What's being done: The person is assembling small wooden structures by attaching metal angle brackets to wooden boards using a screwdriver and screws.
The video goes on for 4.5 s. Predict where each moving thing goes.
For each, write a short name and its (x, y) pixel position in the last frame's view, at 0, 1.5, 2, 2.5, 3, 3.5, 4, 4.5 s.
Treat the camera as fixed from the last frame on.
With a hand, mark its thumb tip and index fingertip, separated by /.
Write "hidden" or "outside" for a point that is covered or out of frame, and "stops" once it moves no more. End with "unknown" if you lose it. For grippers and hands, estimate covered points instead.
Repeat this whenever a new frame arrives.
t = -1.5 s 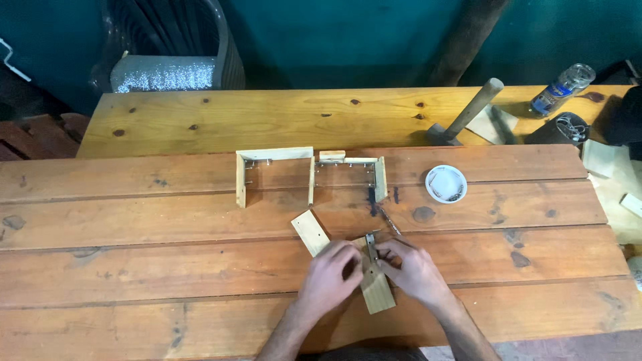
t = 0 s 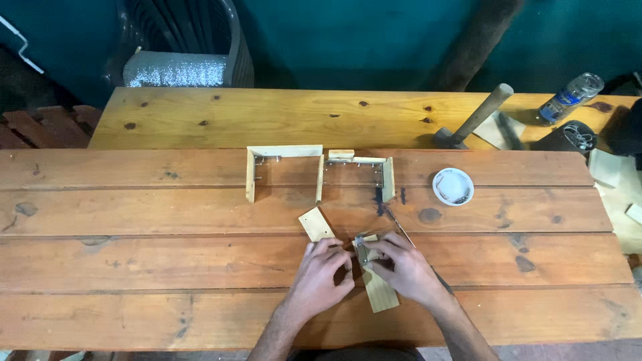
short wooden board: (316, 225) (320, 241) (328, 251) (384, 207) (364, 203) (296, 241) (290, 238) (290, 238)
small metal screw: hidden hidden hidden (317, 236) hidden hidden hidden (354, 241)
left hand: (347, 274)/(346, 272) (294, 232)/(303, 224) (292, 235)/(300, 235) (320, 242)/(330, 233) (310, 244)/(323, 241) (294, 243)/(283, 257) (290, 234)/(300, 220) (351, 246)/(351, 242)
right hand: (369, 264)/(364, 246) (320, 275)/(336, 262) (343, 268)/(337, 261) (386, 221)/(387, 216) (370, 227)/(369, 212) (376, 248)/(372, 244) (365, 261)/(357, 244) (374, 264)/(358, 243)

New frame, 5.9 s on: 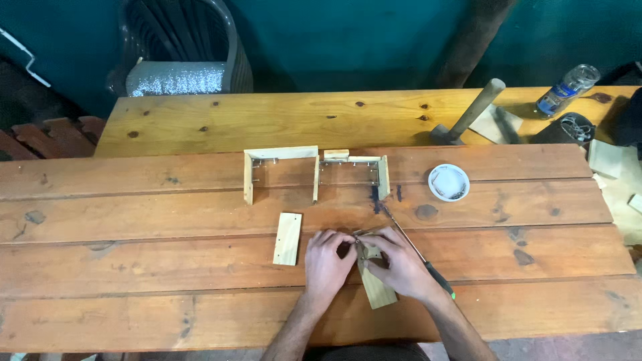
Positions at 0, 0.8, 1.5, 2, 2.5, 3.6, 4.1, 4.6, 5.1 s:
green and black screwdriver: (423, 261) (423, 261) (421, 256) (434, 222) (388, 223) (367, 228) (359, 230) (371, 225) (375, 220)
right hand: (370, 260)/(357, 239) (359, 243)/(360, 241) (427, 293)/(431, 266) (442, 224)/(461, 191) (399, 226)/(413, 194) (362, 236)/(375, 209) (357, 236)/(372, 218) (362, 229)/(375, 218) (392, 215)/(390, 202)

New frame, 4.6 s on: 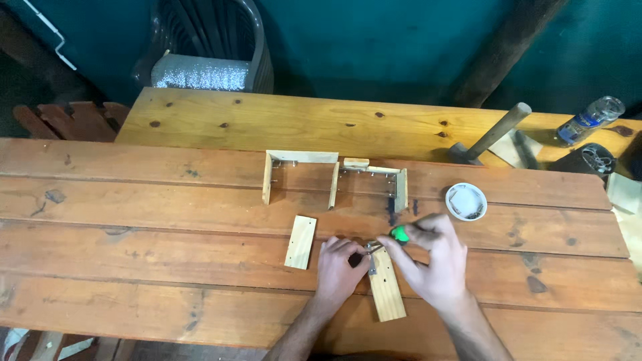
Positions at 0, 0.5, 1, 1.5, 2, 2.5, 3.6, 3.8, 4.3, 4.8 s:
green and black screwdriver: (393, 239) (404, 234) (407, 239) (401, 236) (405, 233) (400, 236) (402, 224) stops
right hand: (382, 241)/(395, 231) (419, 231)/(418, 218) (407, 233)/(434, 225) (407, 240)/(420, 222) (421, 235)/(425, 216) (419, 240)/(415, 228) (416, 227)/(417, 208) (406, 232)/(400, 212) (396, 232)/(398, 211) (389, 229)/(410, 210)

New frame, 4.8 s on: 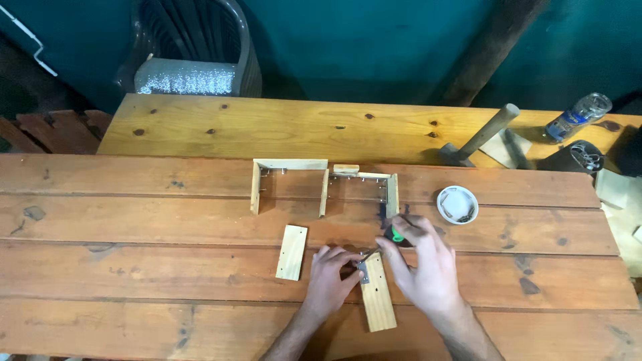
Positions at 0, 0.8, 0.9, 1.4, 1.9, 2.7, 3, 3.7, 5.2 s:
green and black screwdriver: (388, 239) (390, 251) (393, 247) (424, 249) (443, 264) stops
left hand: (362, 271)/(362, 260) (363, 276)/(363, 260) (364, 277)/(363, 258) (364, 276)/(365, 261) (367, 276)/(369, 260) (368, 275)/(369, 259) (368, 275)/(368, 260) (364, 275)/(365, 261) (380, 334)/(362, 320)
right hand: (379, 242)/(400, 223) (399, 254)/(384, 235) (401, 248)/(392, 232) (432, 257)/(441, 232) (455, 282)/(457, 273) (467, 204)/(470, 196) (460, 201)/(467, 200) (422, 215)/(416, 206) (372, 283)/(372, 287)

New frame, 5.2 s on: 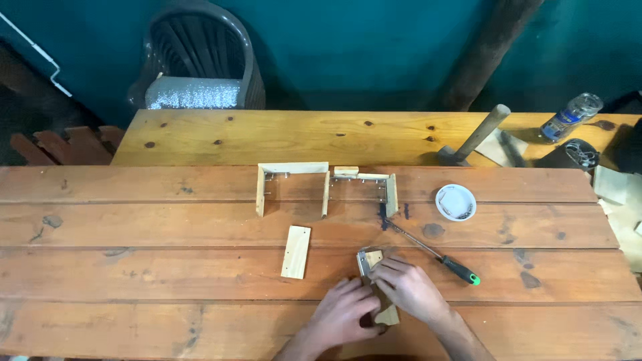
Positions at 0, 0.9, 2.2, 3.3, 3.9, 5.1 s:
long wooden board: (381, 289) (375, 272) stops
metal angle bracket: (363, 263) (361, 243) (362, 242) (362, 244) (364, 245) (359, 241)
green and black screwdriver: (439, 257) (439, 257) (409, 246) (398, 245) (410, 257) (374, 244)
left hand: (385, 327)/(367, 314) (368, 262)/(362, 259) (366, 259)/(364, 260) (367, 262)/(364, 259) (368, 263)/(365, 261) (362, 259)/(358, 261)
right hand: (375, 278)/(375, 282) (379, 267)/(372, 260) (419, 250)/(429, 224) (393, 242)/(411, 229) (404, 250)/(422, 236) (378, 243)/(392, 223)

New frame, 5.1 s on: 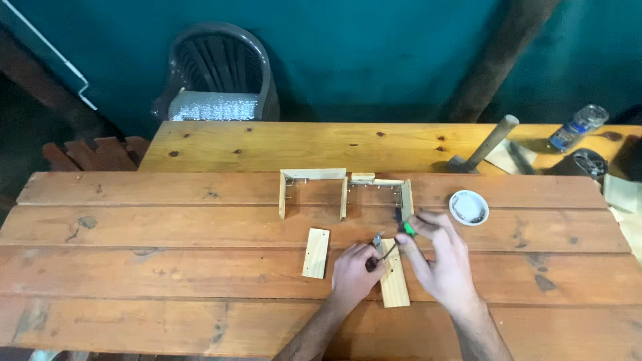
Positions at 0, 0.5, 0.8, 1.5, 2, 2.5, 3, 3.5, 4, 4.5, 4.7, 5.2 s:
green and black screwdriver: (398, 240) (401, 241) (402, 242) (410, 237) (408, 238) (408, 239) (411, 244) (418, 238) (413, 241) (413, 244) (417, 241) (409, 242)
right hand: (400, 240)/(413, 221) (418, 244)/(412, 231) (417, 244)/(408, 230) (423, 238)/(418, 223) (421, 239)/(419, 223) (409, 243)/(419, 222) (412, 248)/(417, 232) (433, 240)/(425, 229) (419, 244)/(421, 227) (408, 241)/(418, 237) (415, 240)/(425, 228) (421, 244)/(411, 228)

